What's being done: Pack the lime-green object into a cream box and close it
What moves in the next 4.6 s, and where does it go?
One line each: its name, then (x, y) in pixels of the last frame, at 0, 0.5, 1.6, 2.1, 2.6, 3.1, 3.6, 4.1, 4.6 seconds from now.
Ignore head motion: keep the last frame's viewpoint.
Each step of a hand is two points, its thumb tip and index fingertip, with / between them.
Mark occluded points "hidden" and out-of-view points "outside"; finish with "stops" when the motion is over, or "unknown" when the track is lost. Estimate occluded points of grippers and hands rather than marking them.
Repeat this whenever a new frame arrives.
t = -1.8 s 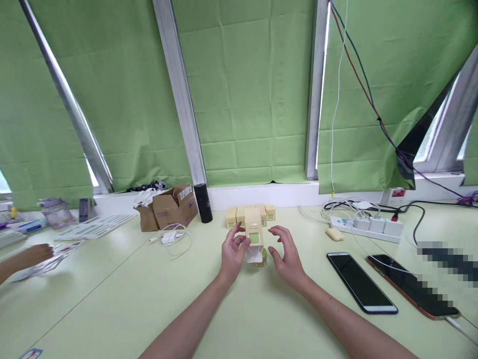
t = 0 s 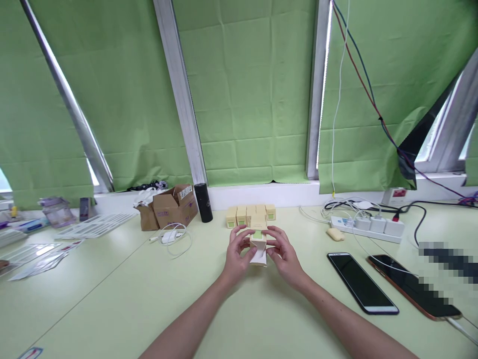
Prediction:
left hand: (257, 247)/(254, 234) (257, 244)/(253, 236) (267, 264)/(259, 230) (260, 253)/(258, 232) (256, 245)/(256, 233) (255, 245)/(254, 235) (255, 244)/(254, 236) (255, 243)/(254, 237) (258, 249)/(255, 235)

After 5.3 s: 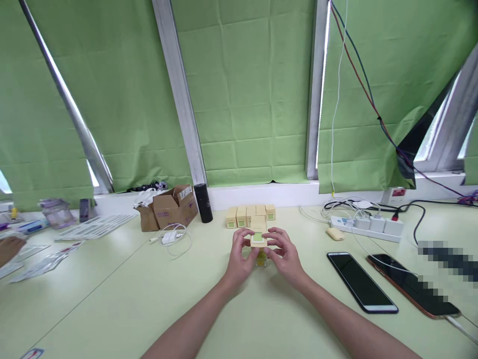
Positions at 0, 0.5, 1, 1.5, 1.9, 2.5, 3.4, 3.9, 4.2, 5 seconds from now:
small cream cardboard box: (258, 237) (259, 237) (259, 238) (259, 238) (259, 238) (257, 231) (243, 233) (246, 243) (252, 249) (256, 256)
lime-green object: (261, 258) (261, 258) (261, 258) (261, 258) (261, 258) (261, 258) (261, 258) (264, 254) (269, 249) (270, 249)
left hand: (259, 246)/(255, 236) (258, 245)/(255, 236) (258, 244)/(255, 236) (257, 244)/(255, 237) (257, 244)/(254, 237) (256, 246)/(253, 233) (245, 237)/(238, 231) (247, 249)/(242, 237) (251, 254)/(245, 236) (250, 241)/(250, 234)
right hand: (265, 246)/(263, 239) (264, 246)/(263, 239) (265, 245)/(263, 239) (265, 245)/(263, 240) (265, 246)/(262, 240) (264, 249)/(260, 239) (266, 258)/(255, 246) (271, 260)/(265, 250) (277, 255)/(272, 244) (276, 254)/(272, 246)

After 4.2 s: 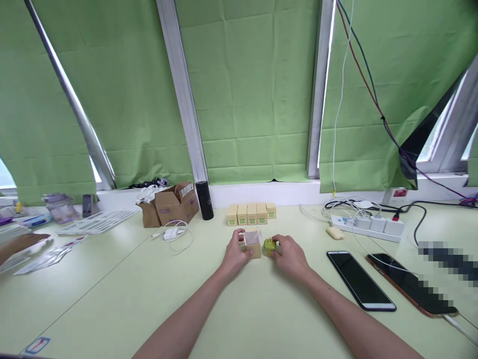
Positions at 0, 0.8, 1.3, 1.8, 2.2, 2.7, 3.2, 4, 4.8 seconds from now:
small cream cardboard box: (252, 246) (256, 253) (258, 256) (261, 255) stops
lime-green object: (269, 246) (270, 246) (272, 242) (274, 227) (264, 235) (263, 240) (262, 244) (261, 250) (262, 252)
left hand: (251, 252)/(245, 233) (250, 239)/(250, 231) (250, 240)/(251, 233) (252, 248)/(254, 233) stops
right hand: (276, 252)/(272, 242) (276, 252)/(272, 243) (278, 247)/(273, 238) (277, 232)/(277, 220) (270, 241)/(266, 228) (270, 245)/(264, 233) (269, 249)/(262, 238) (266, 246)/(261, 248) (268, 244)/(262, 247)

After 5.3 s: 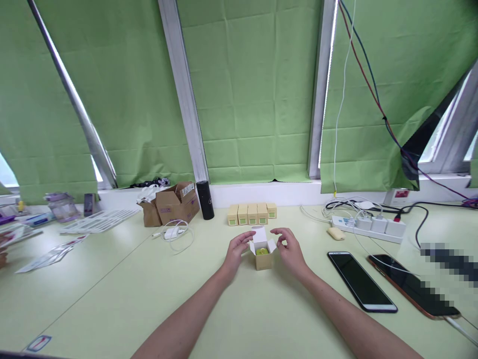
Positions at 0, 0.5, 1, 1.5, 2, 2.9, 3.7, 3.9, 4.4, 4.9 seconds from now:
left hand: (250, 246)/(255, 234) (257, 247)/(256, 234) (259, 245)/(256, 235) (260, 246)/(256, 236) (260, 247)/(255, 235) (259, 248)/(255, 235) (257, 247)/(251, 236) (258, 247)/(253, 236) (258, 247)/(255, 240) (259, 246)/(256, 245)
right hand: (279, 244)/(271, 234) (277, 244)/(273, 233) (276, 244)/(273, 234) (276, 244)/(273, 234) (274, 243)/(272, 235) (266, 243)/(269, 236) stops

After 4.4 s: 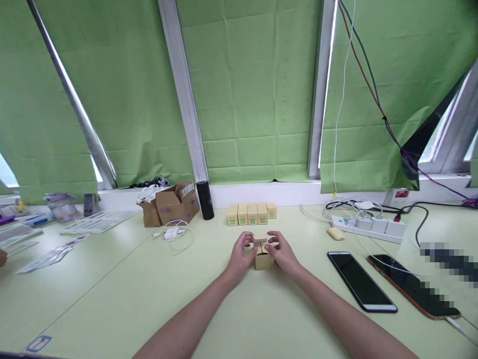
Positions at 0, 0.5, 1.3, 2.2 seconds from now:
right hand: (265, 245)/(267, 236) (266, 244)/(268, 236) (269, 245)/(268, 239) (272, 250)/(269, 251)

